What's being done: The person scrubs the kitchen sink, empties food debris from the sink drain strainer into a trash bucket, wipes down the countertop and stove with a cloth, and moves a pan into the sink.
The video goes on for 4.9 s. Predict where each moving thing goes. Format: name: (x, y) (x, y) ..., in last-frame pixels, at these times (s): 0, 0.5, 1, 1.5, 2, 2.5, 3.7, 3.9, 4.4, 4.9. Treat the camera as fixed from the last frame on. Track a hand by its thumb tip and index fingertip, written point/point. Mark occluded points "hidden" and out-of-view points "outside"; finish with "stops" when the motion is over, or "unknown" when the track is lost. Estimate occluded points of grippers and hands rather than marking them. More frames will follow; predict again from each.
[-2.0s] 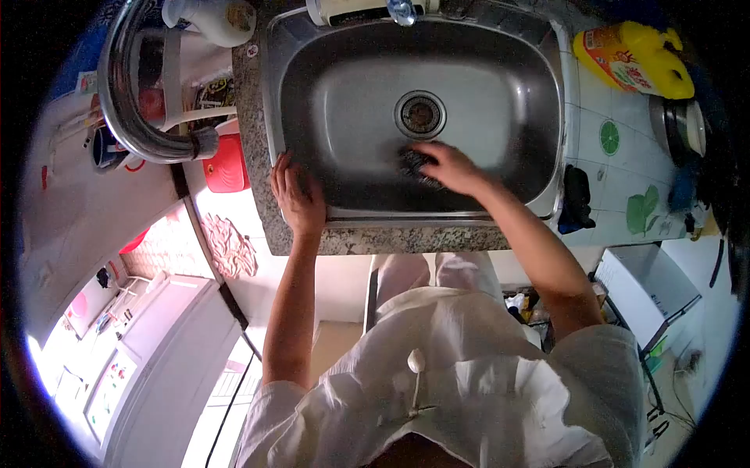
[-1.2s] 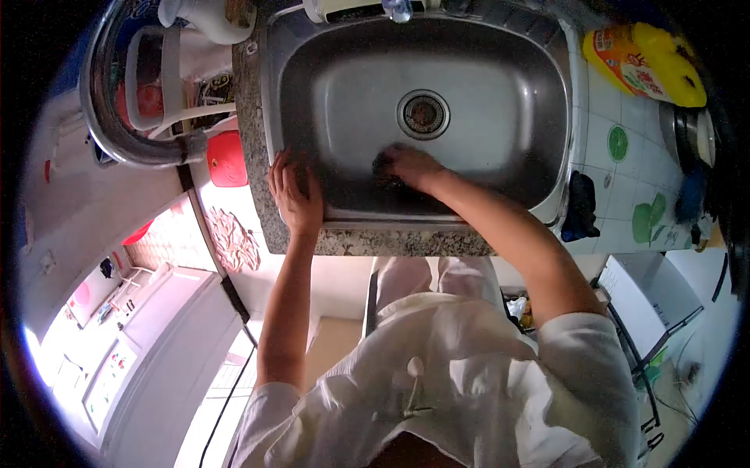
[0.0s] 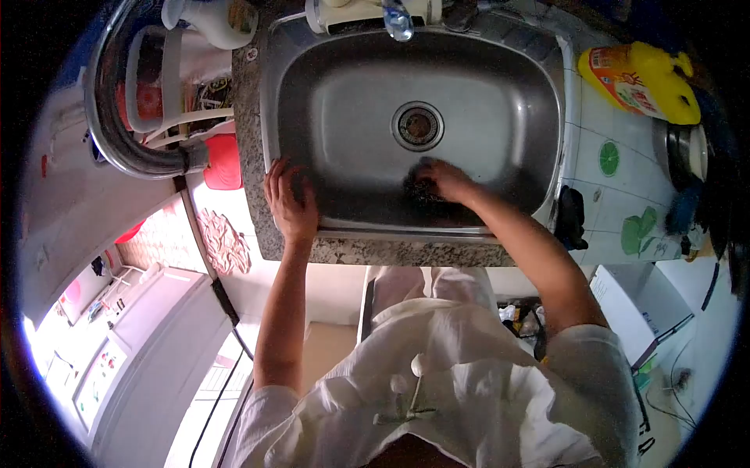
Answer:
steel wool scrubber: (422, 184) (449, 144) (408, 96) (346, 78) (382, 141) (492, 107) (510, 109) (476, 105) (415, 127) (414, 126)
round metal drain strainer: (417, 125) (417, 125) (417, 125) (417, 125) (417, 125) (417, 125) (402, 128) (361, 138) (345, 146) (342, 146)
left hand: (304, 181)/(298, 170) (299, 186)/(294, 173) (299, 186)/(293, 174) (298, 187)/(291, 173) (301, 186)/(291, 172) (304, 186)/(298, 172) (388, 147)/(385, 144) (348, 150)/(346, 149) (333, 160)/(330, 162) (333, 159)/(331, 160)
right hand: (423, 195)/(413, 181) (452, 144)/(449, 136) (423, 100)/(416, 87) (346, 88)/(349, 66) (393, 145)/(381, 138) (444, 117)/(441, 109) (469, 106)/(471, 90) (472, 115)/(469, 99) (421, 141)/(413, 130) (424, 126)/(415, 118)

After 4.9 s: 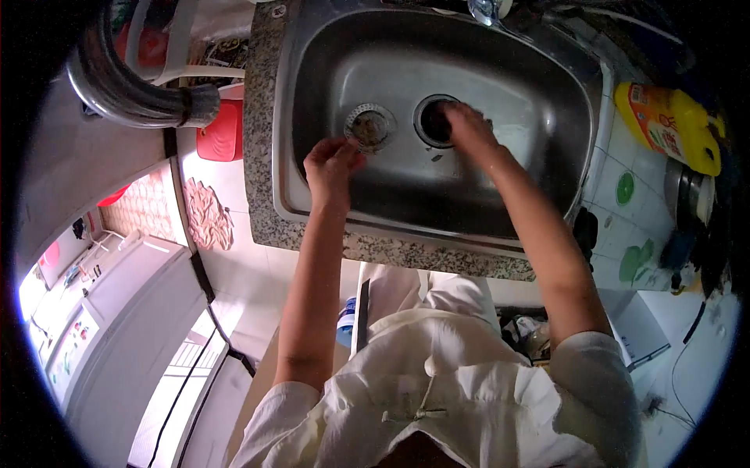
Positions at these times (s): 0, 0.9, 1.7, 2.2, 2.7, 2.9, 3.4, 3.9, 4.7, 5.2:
steel wool scrubber: (438, 121) (442, 120) (444, 176) (403, 145) (405, 150) (411, 148) (402, 173) (460, 187) (458, 228) (454, 258)
round metal drain strainer: (369, 128) (358, 136) (343, 148) (319, 166) (300, 228) (330, 274) (413, 309) (423, 290) stops
left hand: (352, 140)/(349, 142) (339, 149)/(337, 152) (325, 161)/(324, 162) (307, 180)/(307, 175) (292, 232)/(292, 229) (319, 273)/(317, 270) (396, 312)/(396, 311) (412, 294)/(412, 291) (417, 290)/(417, 287) (419, 289)/(419, 284)
right hand: (450, 123)/(442, 112) (455, 126)/(450, 112) (457, 188)/(451, 165) (415, 154)/(401, 135) (416, 155)/(401, 149) (420, 154)/(406, 146) (411, 166)/(391, 164) (455, 188)/(443, 177) (456, 234)/(441, 223) (456, 271)/(445, 258)

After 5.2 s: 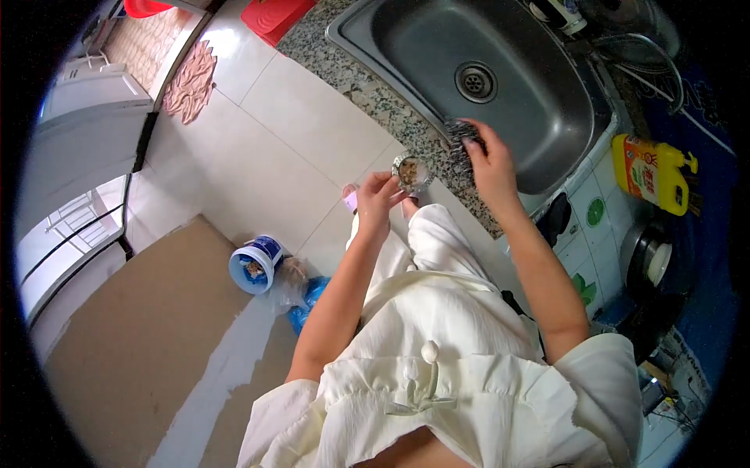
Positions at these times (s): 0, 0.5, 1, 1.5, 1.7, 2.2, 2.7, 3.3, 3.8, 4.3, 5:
steel wool scrubber: (464, 139) (457, 151) (434, 160) (424, 172) (441, 157) (462, 112) (477, 144) (441, 171) (417, 182) (466, 181) hidden
round metal drain strainer: (411, 172) (414, 170) (412, 167) (407, 164) (406, 165) (407, 168) (426, 184) (425, 186) (407, 191) (425, 192) (318, 219)
left hand: (396, 178)/(396, 176) (397, 177)/(397, 176) (397, 175)/(397, 172) (393, 174)/(393, 172) (391, 174)/(391, 172) (390, 177)/(391, 176) (409, 191)/(409, 189) (415, 194)/(412, 193) (405, 196)/(404, 192) (409, 200)/(407, 201) (305, 236)/(306, 232)
right hand: (469, 141)/(464, 127) (459, 153)/(461, 139) (439, 152)/(439, 138) (426, 165)/(423, 150) (446, 147)/(445, 133) (469, 104)/(465, 90) (481, 142)/(472, 129) (442, 177)/(444, 161) (424, 193)/(421, 177) (473, 169)/(468, 160) (485, 108)/(492, 94)

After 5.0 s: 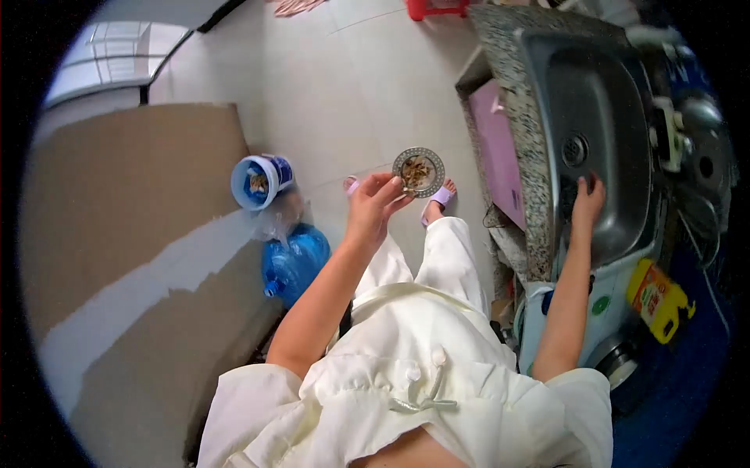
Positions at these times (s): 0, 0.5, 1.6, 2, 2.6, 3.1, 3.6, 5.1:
round metal drain strainer: (418, 172) (261, 197) (247, 175) (244, 189) (253, 193) (252, 195) (255, 194) (229, 194)
left hand: (395, 180)/(395, 177) (254, 206)/(257, 203) (247, 200)/(252, 201) (250, 207)/(252, 207) (256, 206)/(259, 205) (258, 206)/(261, 206) (259, 206)/(262, 206) (239, 212)/(239, 211)
right hand: (583, 178)/(593, 171) (272, 192)/(279, 190) (249, 172)/(252, 170) (243, 186)/(245, 183) (257, 191)/(258, 190) (258, 196)/(257, 193) (259, 190)/(258, 189) (234, 194)/(238, 193)

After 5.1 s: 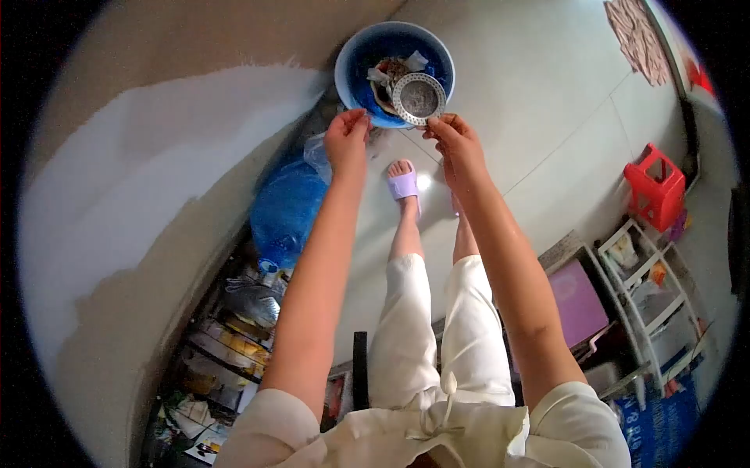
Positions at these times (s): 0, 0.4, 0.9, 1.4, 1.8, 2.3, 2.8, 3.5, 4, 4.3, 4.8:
round metal drain strainer: (418, 98) (511, 207) (591, 427) (582, 418) (571, 379) (573, 371) stops
dark blue cloth: hidden hidden (511, 427) (511, 427) (511, 427) (511, 427) (511, 427) (513, 426) (474, 429) (520, 415) (483, 422)
left hand: (363, 119)/(360, 112) (464, 214)/(465, 201) (584, 434)/(588, 429) (589, 440)/(590, 435) (605, 426)/(606, 421) (629, 407)/(629, 402) (632, 410)/(637, 409) (598, 435)/(607, 439) (563, 430)/(569, 427) (549, 433)/(554, 431) (549, 435)/(552, 431)
right hand: (434, 121)/(433, 121) (524, 250)/(519, 239) (580, 431)/(577, 425) (574, 423)/(573, 420) (564, 382)/(562, 381) (571, 374)/(567, 371) (577, 425)/(574, 423) (524, 438)/(529, 442) (487, 438)/(482, 442) (512, 429)/(519, 431) (495, 431)/(495, 434)

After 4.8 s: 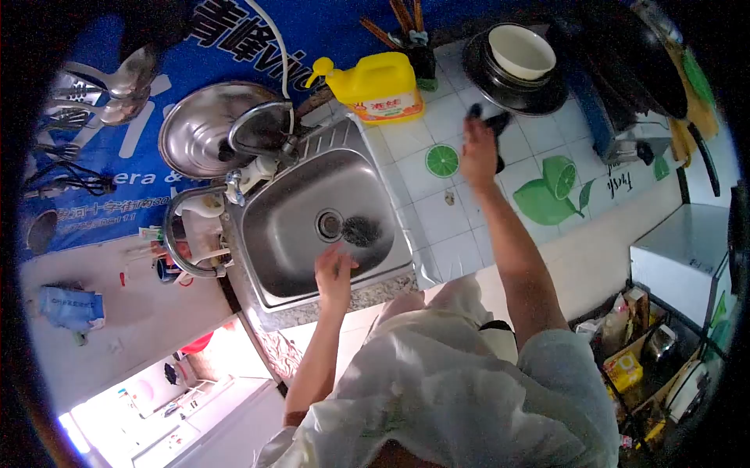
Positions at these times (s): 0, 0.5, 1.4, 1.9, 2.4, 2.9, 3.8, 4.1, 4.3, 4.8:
dark blue cloth: (489, 131) (451, 176) (401, 96) (391, 86) (425, 155) (429, 214) (413, 215) (407, 173) (425, 209) (488, 182)
yellow detergent pump bottle: (377, 89) (383, 83) (303, 306) (303, 304) (314, 229) (343, 105) (364, 77) stops
black holder with chopsticks: (420, 61) (420, 61) (420, 61) (420, 61) (420, 61) (420, 61) (420, 61) (420, 61) (420, 61) (410, 47)
left hand: (346, 259)/(340, 247) (352, 68)/(379, 63) (277, 328)/(280, 322) (269, 332)/(272, 323) (278, 247)/(283, 242) (319, 99)/(325, 94) (352, 80)/(343, 76) (406, 117)/(393, 105) (441, 101)/(405, 81) (442, 44)/(392, 50)
right hand: (466, 144)/(468, 121) (460, 203)/(447, 180) (394, 105)/(386, 90) (391, 96)/(380, 82) (428, 174)/(406, 157) (433, 234)/(421, 220) (412, 239)/(398, 226) (395, 187)/(383, 173) (429, 227)/(415, 216) (487, 202)/(482, 176)

